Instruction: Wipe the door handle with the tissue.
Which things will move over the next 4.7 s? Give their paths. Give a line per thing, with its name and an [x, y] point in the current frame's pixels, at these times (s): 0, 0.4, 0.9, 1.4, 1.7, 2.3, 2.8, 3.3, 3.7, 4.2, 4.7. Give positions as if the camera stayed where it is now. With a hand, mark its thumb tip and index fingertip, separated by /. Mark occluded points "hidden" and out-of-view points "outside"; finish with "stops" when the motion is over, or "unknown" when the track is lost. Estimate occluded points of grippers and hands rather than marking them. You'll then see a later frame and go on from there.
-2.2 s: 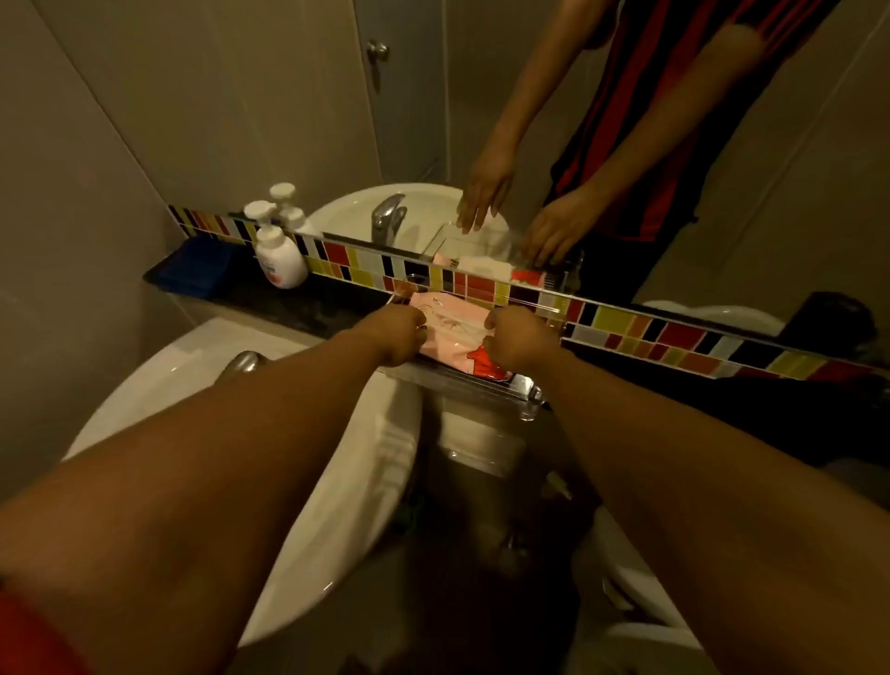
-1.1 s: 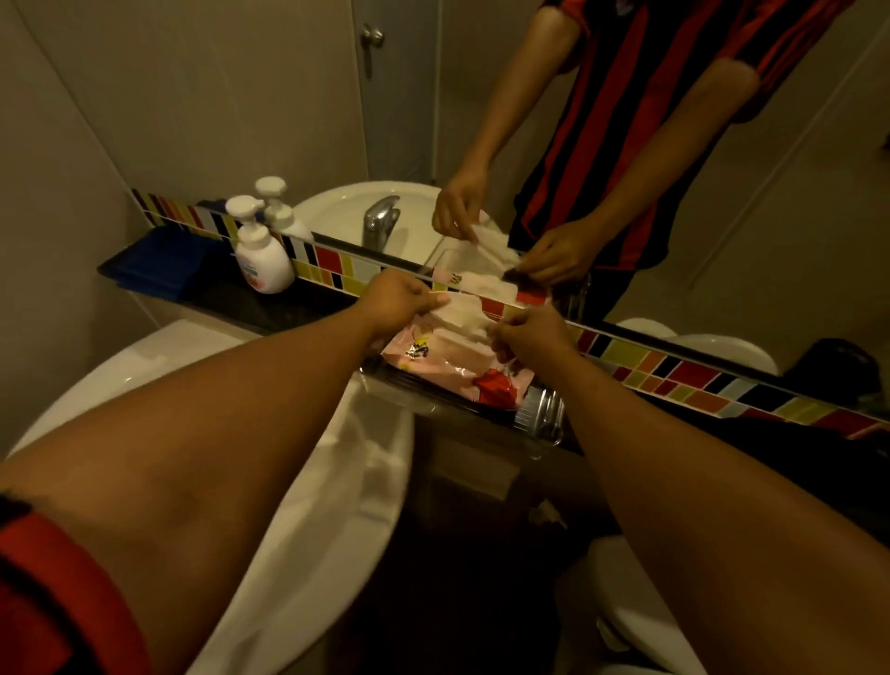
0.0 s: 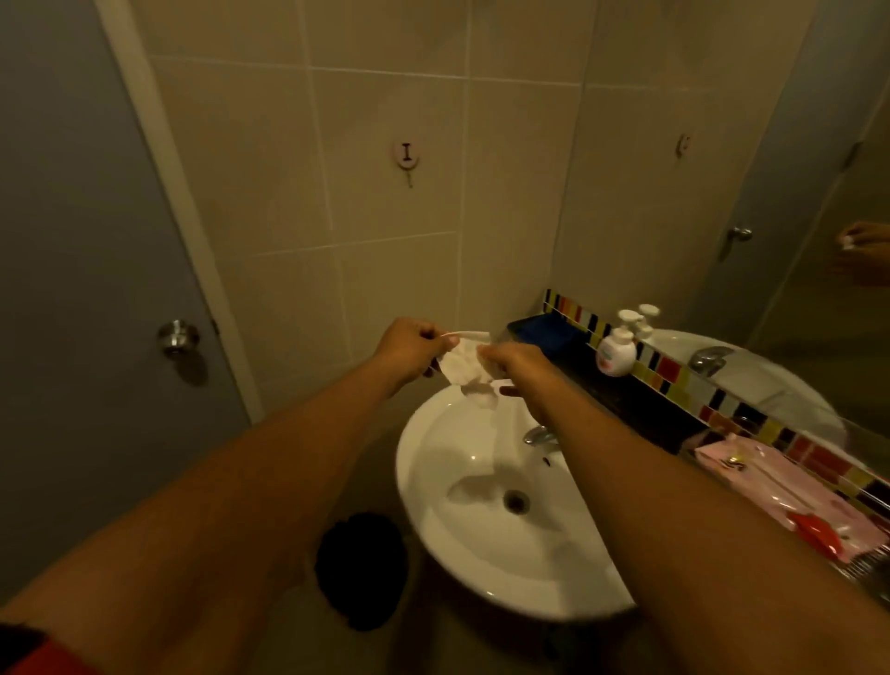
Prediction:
white tissue: [466, 359] [307, 419] [205, 398] [183, 338] [191, 341] [181, 343] [162, 339] [172, 339] [184, 334] [172, 337] [176, 335]
left hand: [453, 340]/[451, 349] [291, 406]/[294, 406] [160, 378]/[163, 389] [150, 327]/[148, 342] [160, 337]/[152, 341] [162, 347]/[144, 344] [132, 299]/[136, 291] [139, 272]/[160, 243] stops
right hand: [482, 354]/[481, 355] [334, 373]/[336, 386] [254, 374]/[247, 370] [200, 318]/[216, 327] [211, 325]/[226, 336] [209, 328]/[212, 319] [166, 334]/[190, 324] [164, 337]/[186, 329] [185, 325]/[184, 332] [164, 336]/[173, 327] [173, 327]/[177, 328]

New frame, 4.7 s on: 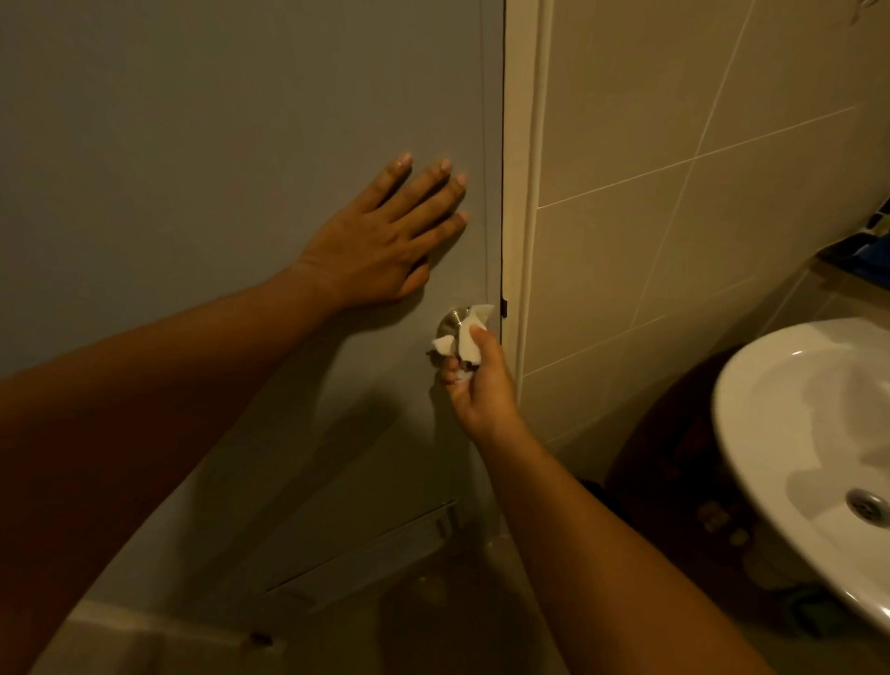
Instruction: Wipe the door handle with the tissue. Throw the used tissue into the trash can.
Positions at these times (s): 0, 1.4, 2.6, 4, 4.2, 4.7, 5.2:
white tissue: [467, 340] [441, 350] [438, 341] [437, 334] [434, 337] [447, 391] [495, 426]
left hand: [438, 256]/[469, 197] [435, 258]/[459, 201] [476, 361]/[462, 333] [468, 366]/[451, 337] [469, 367]/[455, 351] [483, 426]/[482, 433] [526, 479]/[518, 486]
right hand: [464, 329]/[459, 326] [465, 377]/[453, 331] [483, 361]/[480, 336] [483, 365]/[483, 355] [490, 361]/[487, 350] [515, 406]/[518, 414] [577, 480]/[594, 473]

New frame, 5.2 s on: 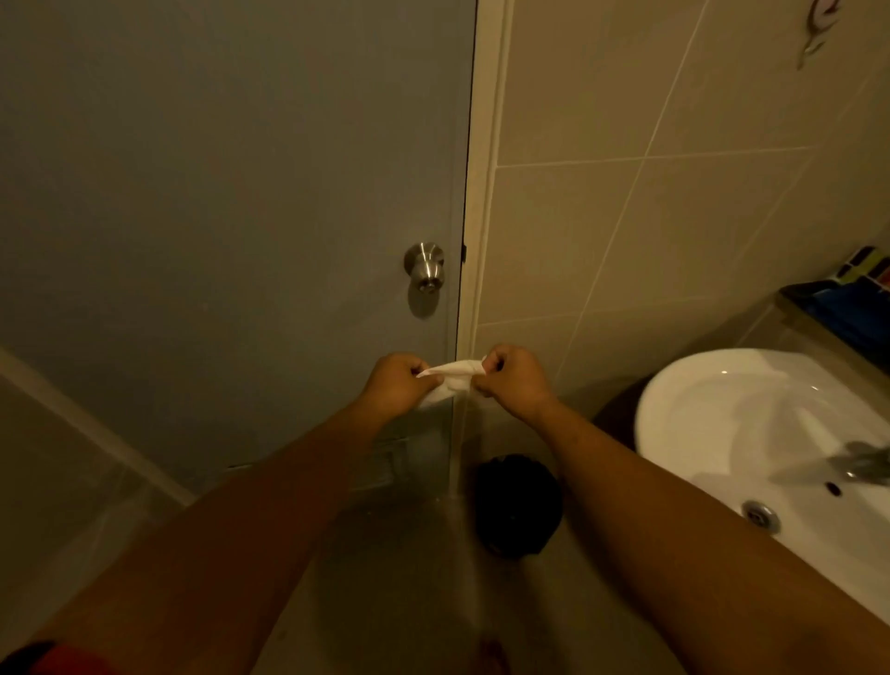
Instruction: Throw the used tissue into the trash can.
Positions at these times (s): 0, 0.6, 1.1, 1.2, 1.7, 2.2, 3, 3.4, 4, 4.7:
white tissue: [453, 374] [511, 410] [507, 470] [508, 480] [511, 499] [508, 509] [508, 509] [508, 509] [508, 509] hidden
left hand: [440, 379]/[434, 386] [485, 409]/[481, 408] [510, 434]/[508, 433] [514, 439]/[514, 438] [514, 458]/[518, 457] [509, 444]/[512, 453] [534, 371]/[536, 358] [704, 335]/[707, 308] outside outside
right hand: [479, 388]/[489, 380] [550, 420]/[549, 428] [557, 441]/[559, 443] [558, 445]/[560, 446] [549, 467]/[544, 468] [545, 453]/[550, 447] [627, 418]/[639, 395] [875, 438]/outside outside outside

